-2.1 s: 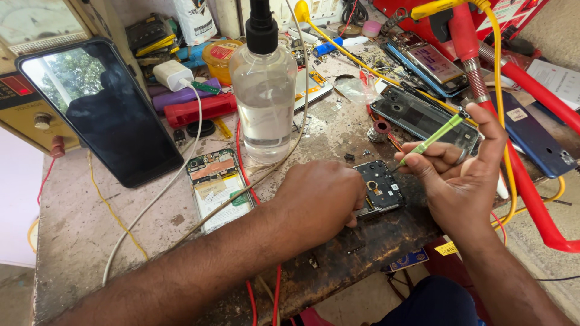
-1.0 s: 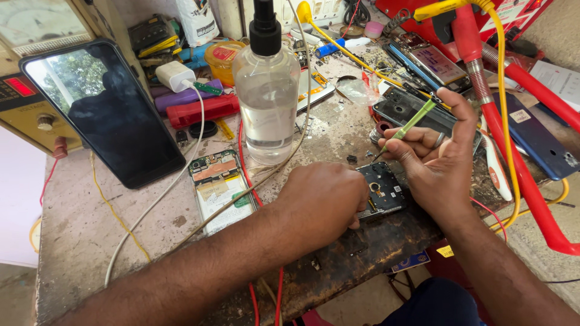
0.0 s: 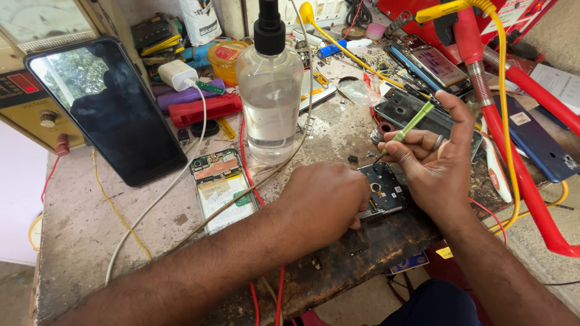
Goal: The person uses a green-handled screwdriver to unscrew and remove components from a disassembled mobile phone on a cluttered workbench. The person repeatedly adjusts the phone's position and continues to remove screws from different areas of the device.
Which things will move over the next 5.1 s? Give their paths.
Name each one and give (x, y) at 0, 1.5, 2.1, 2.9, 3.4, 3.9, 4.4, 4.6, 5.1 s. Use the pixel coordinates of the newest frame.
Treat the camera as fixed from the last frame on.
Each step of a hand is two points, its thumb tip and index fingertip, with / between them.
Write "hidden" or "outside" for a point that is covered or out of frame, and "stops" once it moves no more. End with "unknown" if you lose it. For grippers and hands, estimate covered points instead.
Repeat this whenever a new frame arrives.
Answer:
green-handled screwdriver: (409, 128) (391, 142) (389, 141) (403, 136) (409, 128) (432, 128) (448, 157) (446, 158) (444, 160)
right hand: (390, 146)/(436, 98) (385, 149)/(409, 116) (380, 158)/(405, 119) (386, 154)/(425, 111) (392, 145)/(435, 103) (410, 144)/(469, 101) (427, 177)/(478, 122) (425, 179)/(476, 125) (423, 181)/(473, 127)

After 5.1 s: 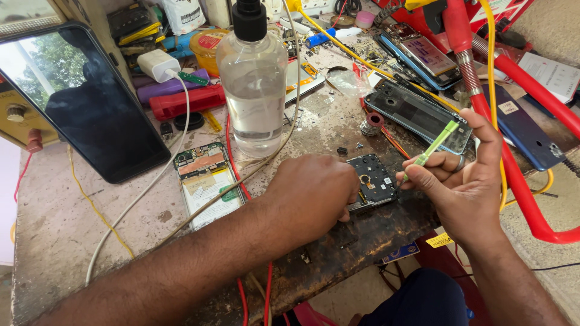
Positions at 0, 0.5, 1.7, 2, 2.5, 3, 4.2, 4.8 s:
green-handled screwdriver: (432, 149) (423, 169) (421, 170) (425, 169) (428, 173) (461, 146) (404, 111) (406, 112)
left hand: (343, 214)/(344, 200) (345, 215)/(344, 200) (344, 211)/(342, 201) (343, 214)/(343, 204) (348, 215)/(345, 201) (345, 218)/(341, 193) (346, 219)/(334, 188) (347, 221)/(333, 188)
right hand: (412, 170)/(461, 114) (402, 186)/(453, 142) (405, 188)/(449, 149) (407, 188)/(453, 149) (403, 191)/(459, 154) (432, 166)/(500, 120) (386, 129)/(438, 81) (389, 129)/(440, 82)

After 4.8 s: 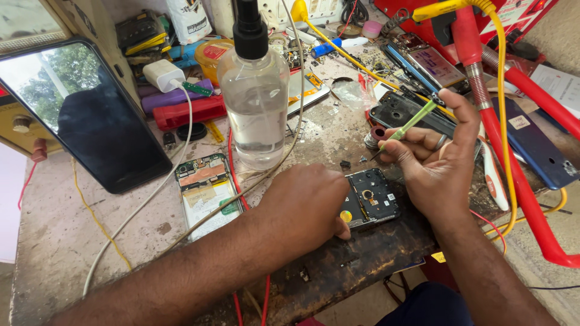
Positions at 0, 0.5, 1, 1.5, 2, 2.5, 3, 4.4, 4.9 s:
green-handled screwdriver: (408, 127) (407, 127) (418, 123) (422, 120) (457, 108) (512, 132) (486, 138) (360, 96) (393, 71)
opened phone with black battery: (362, 199) (361, 199) (361, 200) (378, 210) (379, 222) (378, 220) (382, 219) (381, 218) (376, 215)
small clear plastic bag: (353, 93) (353, 93) (353, 93) (353, 93) (353, 93) (353, 93) (353, 93) (355, 93) (373, 66)
left hand: (346, 236)/(332, 202) (346, 238)/(330, 203) (342, 243)/(329, 203) (360, 243)/(351, 203) (333, 219)/(330, 185) (327, 247)/(316, 228) (333, 210)/(322, 207) (337, 230)/(321, 208) (342, 230)/(317, 208)
right hand: (390, 143)/(441, 98) (388, 145)/(442, 96) (391, 140)/(449, 100) (396, 141)/(455, 95) (431, 131)/(502, 82) (483, 142)/(505, 119) (459, 156)/(462, 151) (349, 113)/(363, 99) (381, 81)/(391, 77)

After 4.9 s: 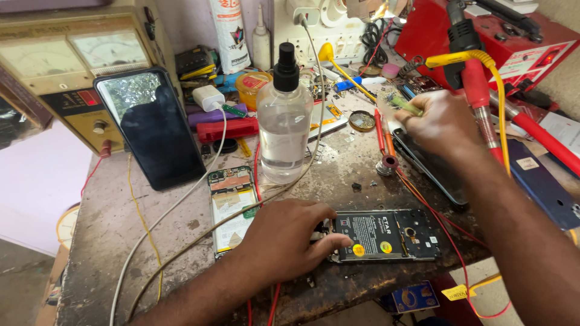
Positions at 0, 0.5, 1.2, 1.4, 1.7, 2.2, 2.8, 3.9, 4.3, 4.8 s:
green-handled screwdriver: (408, 108) (464, 142) (536, 147) (540, 158) (484, 197) (434, 133) (465, 112) (354, 195) (345, 202) (339, 206)
opened phone with black battery: (382, 235) (383, 236) (381, 238) (381, 239) (382, 239) (386, 239) (380, 238) (358, 243) (359, 247) (358, 250)
light blue phone back cover: (430, 169) (430, 169) (464, 141) (463, 131) (443, 167) (434, 168) stops
small clear plastic bag: (390, 102) (428, 118) (378, 130) (365, 134) (346, 139) stops
small black plastic speaker cover: hidden hidden hidden hidden hidden hidden (430, 117) (339, 230) (334, 240) (333, 244)
left hand: (350, 245)/(329, 224) (325, 220)/(332, 210) (329, 219)/(329, 202) (330, 218)/(330, 199) (330, 218)/(331, 198) (333, 217)/(332, 202) (330, 215)/(330, 196) (310, 232)/(304, 220) (320, 273)/(310, 222) (324, 272)/(330, 210)
right hand: (396, 116)/(405, 113) (448, 161)/(447, 154) (506, 161)/(510, 161) (505, 167)/(509, 161) (463, 203)/(475, 194) (450, 140)/(450, 138) (443, 128)/(449, 111) (342, 216)/(335, 203) (334, 222)/(328, 210) (326, 229)/(330, 209)

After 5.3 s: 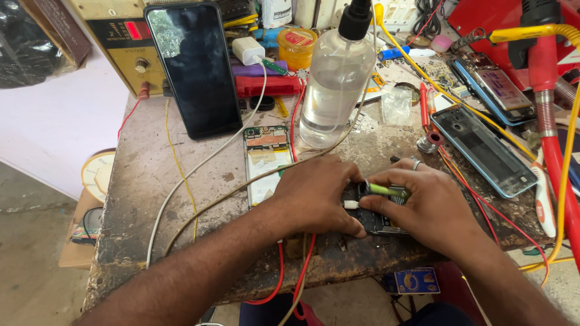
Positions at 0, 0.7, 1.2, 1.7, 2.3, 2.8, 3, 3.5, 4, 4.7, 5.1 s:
green-handled screwdriver: (384, 190) (383, 195) (376, 195) (376, 184) (383, 189) (394, 183) (409, 198) (387, 239) (384, 250) (381, 231) (375, 265)
opened phone with black battery: (388, 223) (391, 218) (387, 217) (399, 221) (390, 217) (396, 217) (396, 217) (411, 198) (418, 204) (415, 201) (417, 209)
small black plastic speaker cover: (366, 216) (368, 213) (366, 212) (369, 210) (370, 207) (377, 204) (376, 197) (368, 198) (369, 204) (366, 214) (367, 213)
left hand: (361, 237)/(351, 184) (364, 241)/(351, 193) (366, 243)/(345, 195) (366, 245)/(352, 179) (371, 238)/(361, 177) (371, 180)/(374, 166) (369, 172)/(371, 165) (350, 171)/(363, 150) (358, 184)/(364, 160) (371, 207)/(367, 192) (372, 207)/(365, 196)
right hand: (363, 204)/(372, 178) (378, 201)/(368, 178) (372, 200)/(363, 181) (374, 195)/(374, 180) (382, 211)/(370, 182) (388, 208)/(380, 175) (397, 211)/(391, 183) (380, 213)/(380, 199) (387, 232)/(375, 210) (388, 236)/(378, 220) (378, 253)/(371, 228)

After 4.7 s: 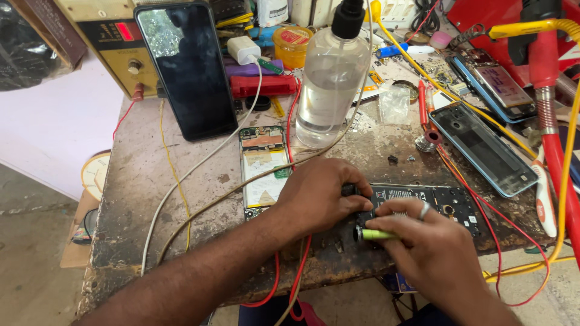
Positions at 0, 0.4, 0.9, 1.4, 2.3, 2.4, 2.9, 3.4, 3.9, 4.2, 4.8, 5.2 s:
green-handled screwdriver: (378, 235) (373, 269) (487, 138) (456, 140) (464, 142) (450, 145) (413, 147) (410, 149) (398, 155) (402, 150) (401, 157) (391, 149)
opened phone with black battery: (412, 204) (414, 212) (412, 212) (415, 211) (414, 213) (412, 212) (401, 209) (398, 208) (396, 209) (399, 210) (396, 213) (394, 213)
left hand: (368, 210)/(363, 196) (368, 211)/(362, 199) (372, 244)/(367, 196) (367, 242)/(361, 199) (365, 242)/(360, 200) (363, 240)/(360, 202) stops
right hand: (386, 239)/(376, 224) (375, 257)/(368, 233) (474, 145)/(505, 123) (443, 149)/(494, 122) (450, 151)/(507, 126) (441, 155)/(497, 126) (402, 161)/(446, 124) (401, 162)/(444, 124) (392, 169)/(423, 135) (387, 165)/(424, 129) (382, 172)/(419, 135) (383, 173)/(407, 133)

